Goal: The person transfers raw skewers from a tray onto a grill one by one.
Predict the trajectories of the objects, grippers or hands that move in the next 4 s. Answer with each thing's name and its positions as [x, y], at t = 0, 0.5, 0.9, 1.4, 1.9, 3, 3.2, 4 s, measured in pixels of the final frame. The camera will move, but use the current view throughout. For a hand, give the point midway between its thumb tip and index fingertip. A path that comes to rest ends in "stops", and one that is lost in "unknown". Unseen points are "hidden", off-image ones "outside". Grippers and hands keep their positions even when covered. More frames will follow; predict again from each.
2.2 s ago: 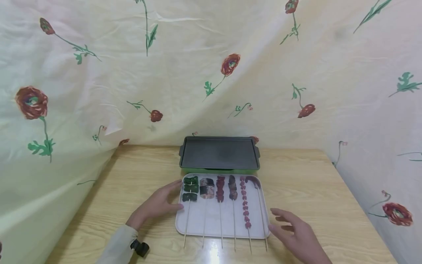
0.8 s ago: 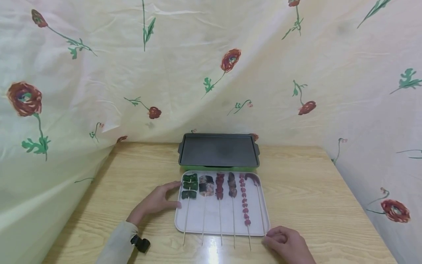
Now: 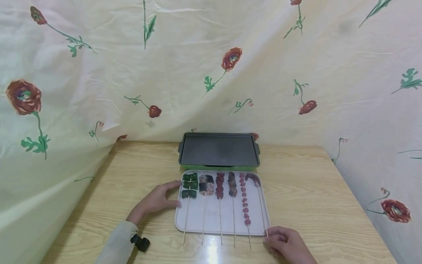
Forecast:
octopus tentacle skewer: [254, 177] [255, 177] [255, 171] [255, 154] [255, 135] [249, 138] stops
right hand: [271, 238] [275, 241] [279, 239] [279, 219] [274, 191] [263, 180] [264, 178] [279, 200]

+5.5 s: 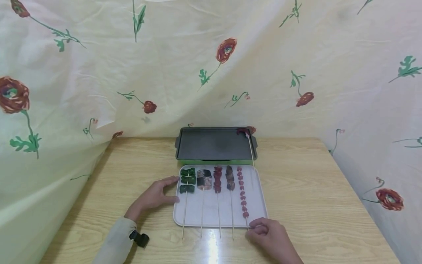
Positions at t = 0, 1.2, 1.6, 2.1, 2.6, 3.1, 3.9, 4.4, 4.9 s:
small red sausage skewer: [243, 194] [244, 195] [243, 196] [245, 178] [243, 145] [237, 140] [236, 146] stops
right hand: [255, 231] [257, 233] [257, 234] [257, 215] [255, 183] [249, 168] [246, 169] [249, 173] [249, 191]

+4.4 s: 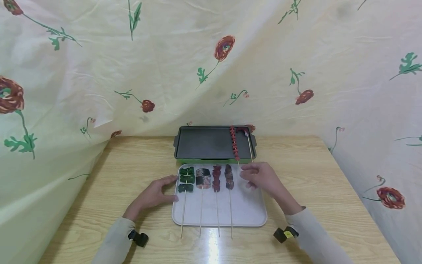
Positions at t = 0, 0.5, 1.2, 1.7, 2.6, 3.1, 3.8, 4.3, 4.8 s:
brown meat skewer: [229, 178] [229, 178] [229, 178] [229, 178] [229, 178] [227, 180] [228, 177] [227, 167] [233, 142]
right hand: [248, 172] [247, 191] [244, 222] [241, 227] [237, 228] [240, 230] [243, 233] [244, 224] [247, 195]

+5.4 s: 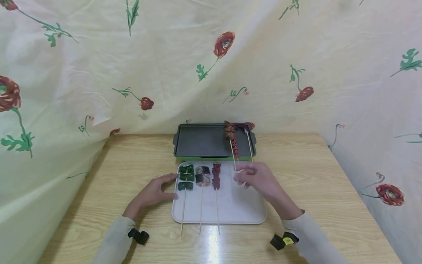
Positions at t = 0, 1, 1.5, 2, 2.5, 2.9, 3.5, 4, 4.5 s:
right hand: [242, 173] [239, 164] [238, 164] [237, 167] [235, 176] [237, 183] [231, 206] [227, 211] [224, 213]

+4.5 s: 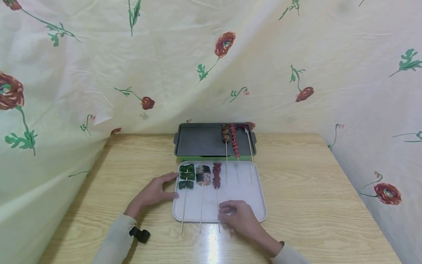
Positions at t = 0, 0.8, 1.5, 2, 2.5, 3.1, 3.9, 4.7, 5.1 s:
red meat skewer: [216, 177] [217, 177] [216, 178] [212, 170] [216, 150] [217, 130] [216, 129] [215, 132] [215, 133]
right hand: [224, 212] [225, 214] [230, 219] [230, 216] [230, 194] [229, 166] [224, 157] [224, 156] [224, 160]

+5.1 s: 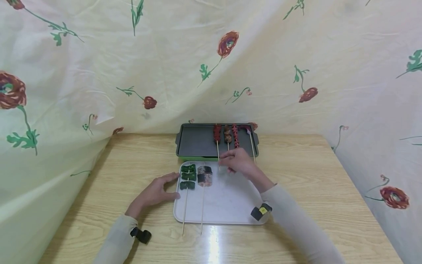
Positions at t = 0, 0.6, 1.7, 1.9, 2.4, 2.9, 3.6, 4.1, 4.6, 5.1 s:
black and pink fish skewer: [205, 176] [205, 176] [205, 176] [205, 176] [205, 176] [205, 176] [206, 176] [209, 176] [206, 173] [204, 156]
right hand: [226, 161] [230, 163] [216, 211] [214, 216] [210, 222] [207, 223] [212, 221] [216, 223] [218, 227] [215, 208]

